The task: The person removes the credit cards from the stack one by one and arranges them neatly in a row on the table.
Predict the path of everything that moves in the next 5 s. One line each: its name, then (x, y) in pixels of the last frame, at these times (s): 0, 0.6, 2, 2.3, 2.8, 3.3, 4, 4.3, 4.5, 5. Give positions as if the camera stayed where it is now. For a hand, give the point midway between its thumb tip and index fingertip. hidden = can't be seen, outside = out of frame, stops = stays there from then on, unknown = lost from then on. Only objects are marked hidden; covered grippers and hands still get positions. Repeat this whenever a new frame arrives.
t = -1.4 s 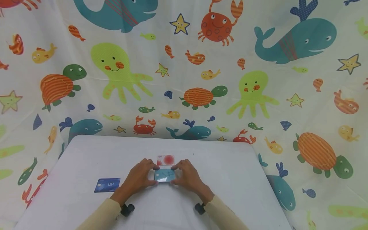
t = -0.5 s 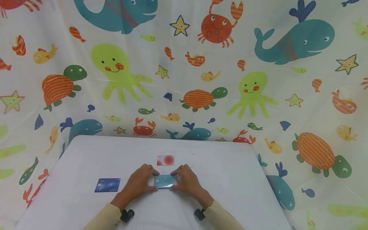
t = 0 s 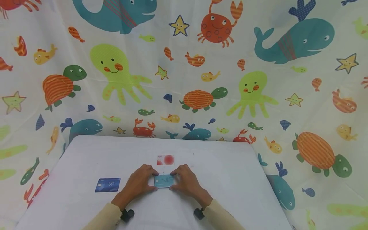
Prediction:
teal VIP card: (164, 181) (161, 178) (159, 173) (158, 186) stops
left hand: (155, 183) (153, 181) (152, 175) (153, 173) (154, 176) (152, 176) unknown
right hand: (166, 181) (164, 179) (163, 173) (165, 172) (168, 175) (167, 175) (166, 170) (166, 168) stops

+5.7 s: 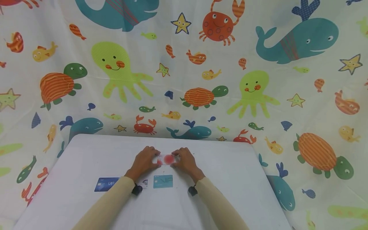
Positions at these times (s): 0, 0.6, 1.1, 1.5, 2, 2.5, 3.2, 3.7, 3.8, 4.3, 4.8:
white card with red circle: (166, 160) (166, 159) (166, 159) (166, 157) (165, 157) (166, 158) (167, 159) (169, 161) (169, 161) (172, 164) (174, 167)
left hand: (157, 159) (157, 160) (157, 160) (157, 159) (158, 159) (160, 159) (161, 160) (162, 162) (163, 163) (165, 166) (168, 168)
right hand: (168, 159) (167, 159) (167, 160) (167, 159) (168, 158) (168, 160) (170, 161) (173, 162) (173, 163) (175, 166) (178, 169)

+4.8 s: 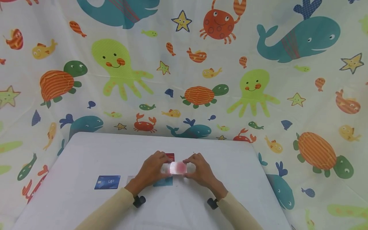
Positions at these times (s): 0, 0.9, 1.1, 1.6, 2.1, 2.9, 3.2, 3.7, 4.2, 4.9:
white card with red circle: (178, 168) (183, 172) (184, 174) (185, 177) stops
left hand: (169, 168) (174, 174) (175, 175) (177, 178) (178, 179) (179, 179) (179, 179) (178, 179) (178, 179) (173, 171)
right hand: (179, 169) (184, 173) (185, 175) (186, 177) (187, 179) (187, 179) (187, 179) (187, 179) (187, 179) (184, 169)

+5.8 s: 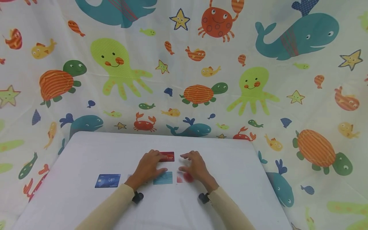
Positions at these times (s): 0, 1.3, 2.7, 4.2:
left hand: (163, 164) (157, 158) (157, 157) (162, 159)
right hand: (176, 162) (169, 157) (167, 157) (173, 158)

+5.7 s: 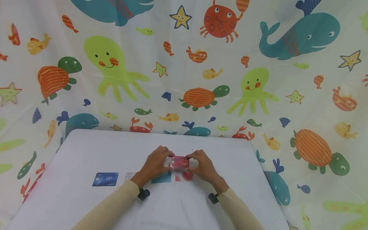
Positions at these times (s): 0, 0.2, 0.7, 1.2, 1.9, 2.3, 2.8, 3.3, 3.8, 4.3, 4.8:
dark red VIP card: (180, 162) (181, 163) (188, 169) (196, 177) (202, 181) (204, 181) (207, 182) (209, 183) (212, 183) stops
left hand: (171, 163) (172, 164) (177, 168) (183, 175) (188, 177) (191, 178) (194, 179) (196, 180) (199, 181) (201, 182) (202, 183)
right hand: (182, 163) (183, 164) (188, 168) (194, 174) (199, 177) (201, 178) (204, 179) (207, 180) (209, 180) (210, 182) (211, 182)

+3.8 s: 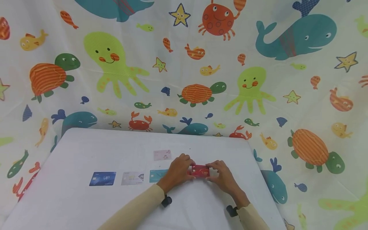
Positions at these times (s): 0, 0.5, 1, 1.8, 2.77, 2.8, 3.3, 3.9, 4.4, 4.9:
left hand: (193, 172) (194, 174) (195, 174) (196, 175) (196, 174) (196, 174) (189, 169) (175, 165) (164, 160) (156, 158)
right hand: (202, 172) (204, 174) (205, 174) (206, 175) (205, 174) (205, 174) (199, 169) (184, 164) (177, 162) (171, 159)

